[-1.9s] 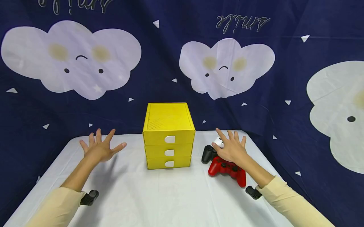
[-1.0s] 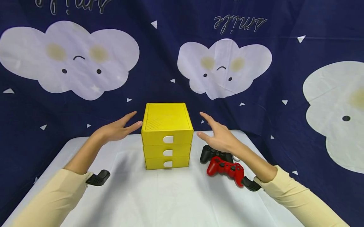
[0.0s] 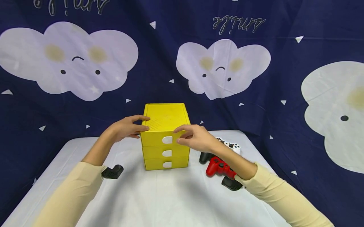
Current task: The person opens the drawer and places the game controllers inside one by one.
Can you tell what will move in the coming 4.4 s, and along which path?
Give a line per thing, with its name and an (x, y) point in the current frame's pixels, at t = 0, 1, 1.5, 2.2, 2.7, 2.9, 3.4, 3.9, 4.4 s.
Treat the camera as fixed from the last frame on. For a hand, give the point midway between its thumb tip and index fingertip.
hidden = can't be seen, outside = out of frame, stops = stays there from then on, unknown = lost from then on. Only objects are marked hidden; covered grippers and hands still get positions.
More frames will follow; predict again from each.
yellow drawer with white tab: (167, 138) (167, 138) (166, 139) (166, 139) (166, 141) (166, 143) (166, 149) (166, 153) (166, 153)
right hand: (176, 137) (170, 140) (169, 139) (169, 139) (170, 142) (170, 143) (171, 150) (172, 155) (171, 155)

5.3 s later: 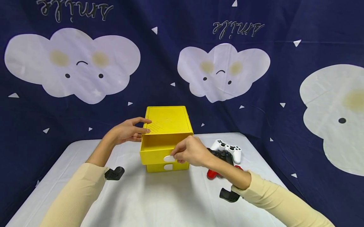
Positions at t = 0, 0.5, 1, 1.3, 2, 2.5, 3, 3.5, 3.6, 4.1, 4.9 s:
yellow drawer with white tab: (168, 156) (168, 162) stops
red game controller: (216, 174) (216, 174) (216, 174) (216, 174) (216, 174) (216, 174) (216, 174) (216, 174) (216, 174) (216, 166) (218, 167)
right hand: (173, 158) (174, 163) (174, 165) (177, 163) (208, 144) (225, 153) (233, 165) (233, 172) (233, 173) stops

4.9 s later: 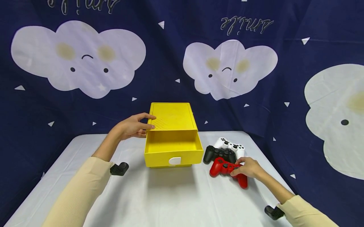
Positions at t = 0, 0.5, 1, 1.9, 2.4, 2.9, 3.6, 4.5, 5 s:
red game controller: (230, 168) (230, 167) (230, 161) (225, 137) (221, 125) (204, 121) (180, 134) (177, 135) (177, 139)
right hand: (234, 171) (235, 169) (235, 162) (231, 138) (226, 126) (208, 121) (183, 132) (179, 134) (179, 138)

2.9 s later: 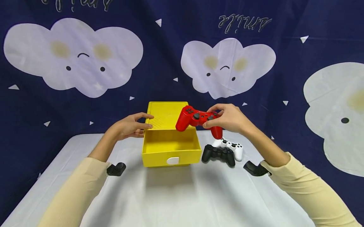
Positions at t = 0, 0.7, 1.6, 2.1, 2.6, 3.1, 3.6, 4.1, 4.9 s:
red game controller: (201, 118) (176, 131) (173, 133) (172, 137) (172, 139) (172, 142) stops
right hand: (206, 120) (181, 131) (177, 134) (177, 137) (176, 139) (176, 143) stops

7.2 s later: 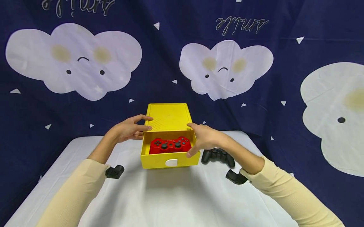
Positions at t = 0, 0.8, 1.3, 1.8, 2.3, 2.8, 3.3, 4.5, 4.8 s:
yellow drawer with white tab: (171, 161) (170, 160) (170, 151) (170, 147) (169, 145) (169, 142) (170, 140) stops
right hand: (187, 140) (187, 140) (186, 137) (186, 136) (187, 134) stops

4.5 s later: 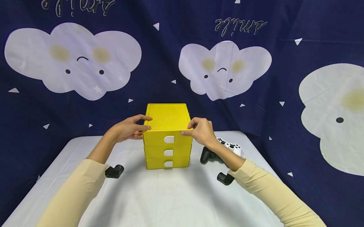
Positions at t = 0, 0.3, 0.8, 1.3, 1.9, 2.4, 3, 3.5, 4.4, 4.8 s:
right hand: (186, 132) (186, 132) (187, 132) (186, 132) (178, 140) (172, 151) (169, 154) (170, 153) (171, 154) (171, 159)

